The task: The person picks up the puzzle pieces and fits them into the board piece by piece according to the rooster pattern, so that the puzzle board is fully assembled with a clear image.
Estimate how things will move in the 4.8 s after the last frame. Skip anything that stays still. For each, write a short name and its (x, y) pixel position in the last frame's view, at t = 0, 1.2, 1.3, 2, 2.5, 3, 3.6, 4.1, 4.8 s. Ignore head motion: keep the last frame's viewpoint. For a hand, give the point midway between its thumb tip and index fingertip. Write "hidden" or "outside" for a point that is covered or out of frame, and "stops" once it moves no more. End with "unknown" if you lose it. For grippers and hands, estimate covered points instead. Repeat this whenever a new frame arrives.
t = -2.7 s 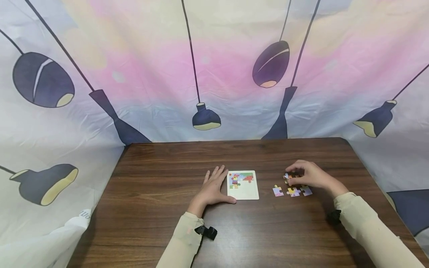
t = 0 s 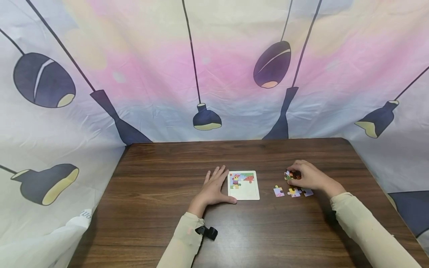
green multicolored puzzle piece: (288, 176) (286, 176) (284, 176) (272, 176) (264, 177) (254, 181) (246, 183) (244, 184) (242, 185)
right hand: (283, 177) (285, 178) (283, 178) (270, 177) (262, 178) (252, 181) (245, 184) (242, 186) (241, 187)

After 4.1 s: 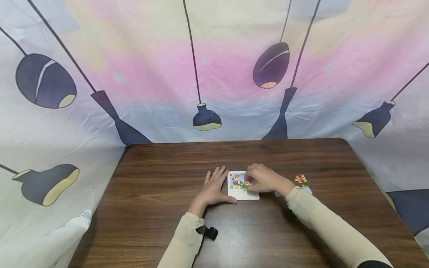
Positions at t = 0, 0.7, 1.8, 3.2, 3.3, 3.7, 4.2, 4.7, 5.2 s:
right hand: (242, 186) (241, 187) (238, 188) (295, 170) (298, 172) (301, 175) (299, 179) stops

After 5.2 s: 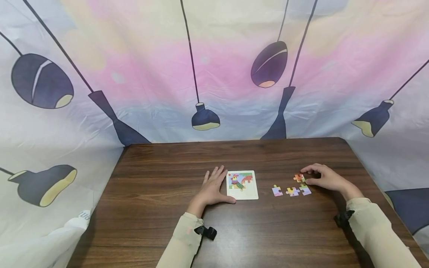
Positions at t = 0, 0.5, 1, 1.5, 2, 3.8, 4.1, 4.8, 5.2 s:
orange-red puzzle piece: (299, 178) (299, 178) (299, 178) (299, 178) (299, 177) (282, 167) (271, 170) (257, 177) (251, 181)
right hand: (299, 178) (299, 180) (300, 180) (298, 180) (298, 178) (280, 168) (269, 170) (255, 178) (250, 181)

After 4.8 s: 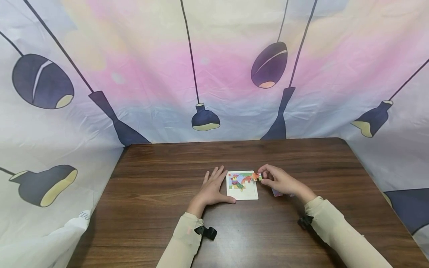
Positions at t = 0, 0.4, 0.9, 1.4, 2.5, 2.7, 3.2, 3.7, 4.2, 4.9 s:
orange-red puzzle piece: (257, 177) (251, 181) stops
right hand: (255, 178) (250, 181) (247, 184) (247, 185) (260, 182) (266, 184) (273, 190) (275, 192) (276, 192) (271, 190)

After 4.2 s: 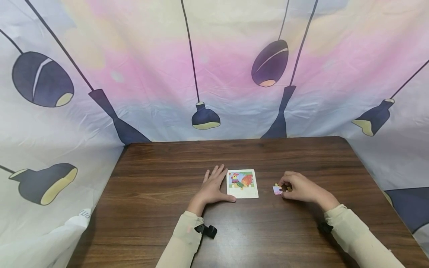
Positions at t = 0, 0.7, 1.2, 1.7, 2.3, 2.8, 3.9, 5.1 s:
lavender-pink corner puzzle piece: (278, 190) (273, 188) (268, 188) (260, 188) (247, 189) (240, 190) (233, 190) (234, 191)
right hand: (276, 192) (271, 190) (266, 189) (257, 189) (245, 191) (238, 192) (233, 194) (240, 185)

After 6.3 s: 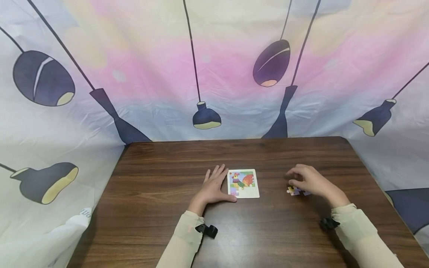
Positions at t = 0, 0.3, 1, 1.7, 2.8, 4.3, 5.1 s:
yellow and lavender puzzle piece: (294, 191) (294, 191) (294, 191) (294, 190) (293, 191) (291, 191) (277, 186)
right hand: (283, 180) (287, 183) (292, 191) (291, 191) (291, 191) (290, 193) (276, 189)

